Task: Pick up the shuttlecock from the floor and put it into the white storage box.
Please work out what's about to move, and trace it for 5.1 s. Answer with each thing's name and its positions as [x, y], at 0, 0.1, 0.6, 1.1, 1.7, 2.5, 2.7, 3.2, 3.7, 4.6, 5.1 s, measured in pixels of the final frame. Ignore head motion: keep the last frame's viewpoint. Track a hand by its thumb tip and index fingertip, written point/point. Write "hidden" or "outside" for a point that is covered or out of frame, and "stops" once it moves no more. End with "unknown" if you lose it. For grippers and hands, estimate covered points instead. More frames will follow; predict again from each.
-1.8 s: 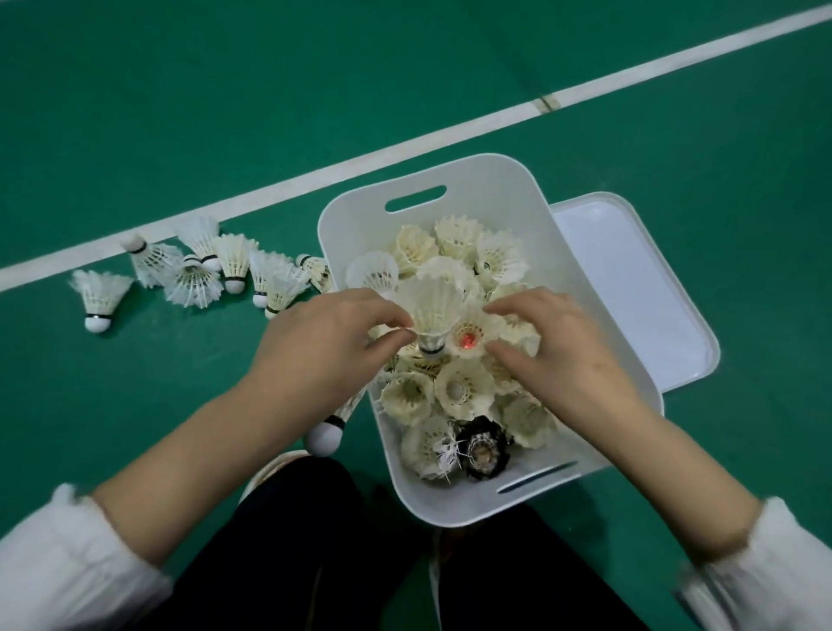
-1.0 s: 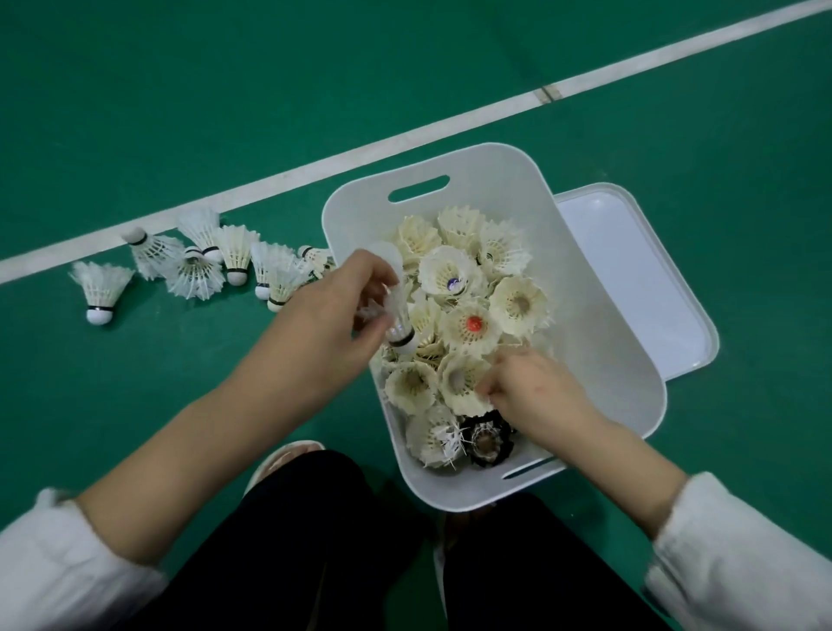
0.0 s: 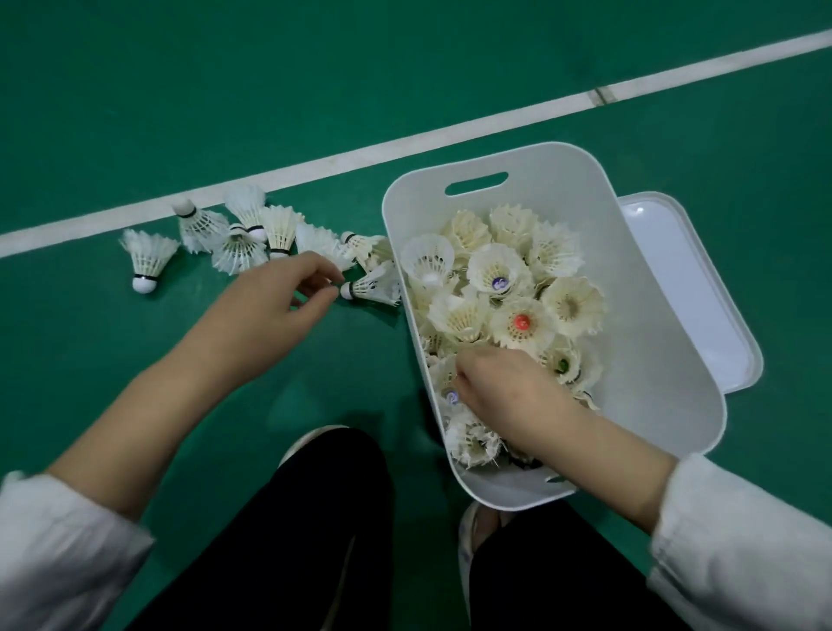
white feather shuttlecock: [447, 386] [442, 384] [464, 391] stops
white feather shuttlecock: [374, 285] [374, 285] [374, 285] [362, 283] [323, 282] [311, 208] [383, 154] [597, 390] [577, 419] stops
cream feather shuttlecock: [331, 251] [331, 251] [331, 251] [309, 276] [280, 309] [225, 305] [217, 236] [437, 407] [441, 421] [557, 303] [596, 338]
white feather shuttlecock: [312, 241] [312, 241] [312, 241] [312, 241] [304, 243] [286, 224] [318, 136] [559, 330] [558, 344] [597, 379] hidden
left hand: [335, 288]/[345, 277] [330, 297]/[340, 288] [307, 301]/[312, 291] [328, 263]/[327, 241] [298, 273]/[287, 275] [270, 220]/[261, 229] [294, 120]/[279, 130] [559, 342]/[537, 338] [552, 355]/[537, 350] [529, 337]/[534, 324] [574, 362]/[561, 358]
right hand: [462, 369]/[463, 380] [465, 370]/[451, 369] [370, 289]/[377, 296] [356, 304]/[388, 279] [330, 278]/[328, 289] [318, 207]/[317, 211] [392, 149]/[392, 159] [622, 412]/[610, 409] [608, 425]/[574, 410] [639, 367]/[614, 361] [588, 398]/[562, 349]

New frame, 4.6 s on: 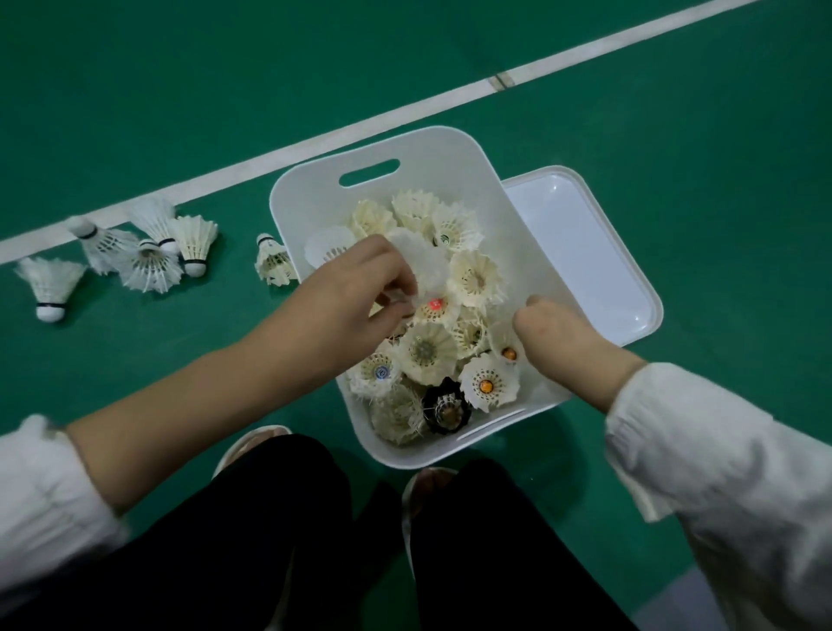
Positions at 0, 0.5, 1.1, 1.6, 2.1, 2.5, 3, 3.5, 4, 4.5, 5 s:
cream feather shuttlecock: [416, 267] [455, 293] [506, 336] stops
cream feather shuttlecock: [273, 260] [273, 260] [273, 260] [273, 260] [273, 260] [252, 254] [226, 280] [191, 285] [195, 287] [190, 280] [198, 270]
white feather shuttlecock: [51, 288] [51, 288] [51, 288] [51, 288] [51, 288] [57, 270] [88, 310] [102, 369] [101, 359] [109, 344] [134, 346]
white feather shuttlecock: [150, 265] [150, 265] [150, 265] [150, 265] [150, 265] [150, 265] [150, 265] [150, 265] [149, 259] [146, 261] [161, 287]
left hand: [409, 305]/[412, 291] [445, 320]/[440, 320] [360, 310]/[363, 312] [113, 336]/[123, 334] outside [41, 289]/[28, 246] [78, 303]/[72, 305] [77, 303]/[127, 256] [85, 295]/[113, 250] [97, 281]/[110, 246] [133, 306]/[124, 301]
right hand: [535, 323]/[517, 322] [467, 352]/[444, 312] [539, 338]/[527, 339] [274, 283]/[276, 274] [206, 282]/[204, 276] [263, 277]/[252, 262] [233, 258]/[226, 245] [187, 283]/[207, 292] [209, 293]/[211, 291] [208, 289]/[213, 289] [219, 275]/[220, 278]

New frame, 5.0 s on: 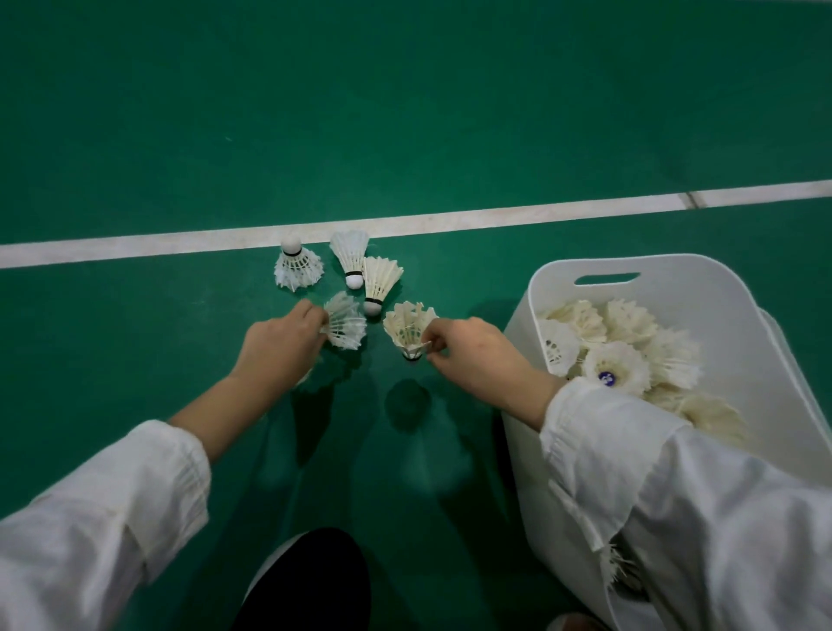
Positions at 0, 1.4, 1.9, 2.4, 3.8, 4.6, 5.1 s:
cream feather shuttlecock: [411, 329] [723, 428] [795, 463] stops
white feather shuttlecock: [307, 373] [634, 540] [702, 514] [676, 387] hidden hidden hidden
white feather shuttlecock: [343, 321] [680, 393] [723, 350] [680, 338] hidden hidden hidden
white feather shuttlecock: [296, 264] [296, 264] [296, 264] [296, 264] hidden [311, 268] [313, 342]
cream feather shuttlecock: [380, 284] [380, 284] [380, 284] [380, 284] [380, 284] [386, 295] [393, 295]
left hand: [323, 338]/[316, 330] [667, 403]/[669, 412] [755, 379]/[743, 381] [684, 394]/[684, 398] [376, 280]/[365, 286] [293, 251]/[293, 244] [313, 361]/[287, 305]
right hand: [435, 342]/[426, 342] [749, 450]/[724, 441] [763, 385]/[742, 383] [701, 370]/[694, 379] [496, 319]/[493, 309] [396, 298]/[402, 296] [409, 295]/[404, 298]

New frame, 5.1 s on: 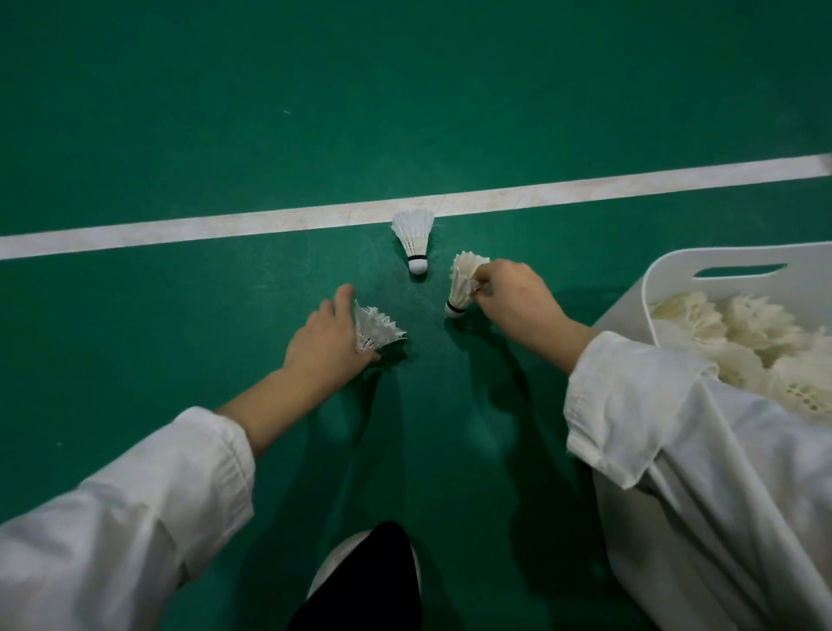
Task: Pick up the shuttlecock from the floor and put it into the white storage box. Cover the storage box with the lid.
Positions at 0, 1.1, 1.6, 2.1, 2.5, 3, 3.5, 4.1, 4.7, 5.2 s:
white storage box: [728, 416] [728, 416] [728, 416] [728, 416] [728, 416] [728, 416] [728, 416] [728, 416] [760, 444] [739, 449]
white feather shuttlecock: [374, 330] [469, 271] outside outside outside outside outside outside [723, 478] [723, 478]
white feather shuttlecock: [415, 239] [503, 192] outside outside outside outside outside outside stops
cream feather shuttlecock: [464, 284] [591, 265] outside outside outside outside stops
left hand: [376, 352]/[350, 292] [501, 203]/[485, 210] outside outside outside outside outside outside [692, 453]/[653, 414] outside
right hand: [483, 285]/[476, 287] [624, 268]/[601, 265] outside outside outside outside [786, 594]/[757, 586] outside outside/[793, 450] outside

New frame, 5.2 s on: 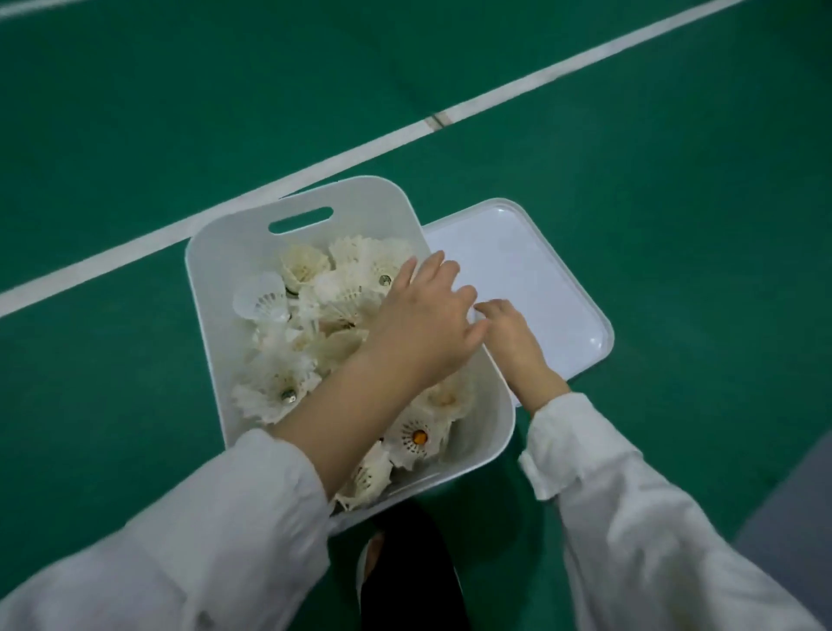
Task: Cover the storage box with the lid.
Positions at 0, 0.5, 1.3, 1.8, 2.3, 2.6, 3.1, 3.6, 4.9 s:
white storage box: [348, 354] [345, 360] [384, 518] [384, 518] [384, 518] [384, 518] [384, 518] hidden hidden
white box lid: [520, 293] [514, 299] outside [272, 372] [322, 374] [329, 373] [331, 374] [335, 370] [330, 362]
left hand: [487, 312]/[471, 290] [471, 322]/[456, 318] [215, 173]/[170, 173] [146, 376]/[157, 319] [212, 382]/[208, 341] [213, 381]/[215, 345] [218, 384]/[237, 362] [208, 361]/[225, 351] [305, 338]/[286, 304]
right hand: [467, 323]/[476, 309] [471, 347]/[475, 320] [393, 98]/[361, 43] [450, 313]/[456, 295] [451, 322]/[452, 309] [455, 324]/[455, 313] [459, 322]/[457, 313] [434, 282]/[428, 283] [326, 312]/[335, 282]

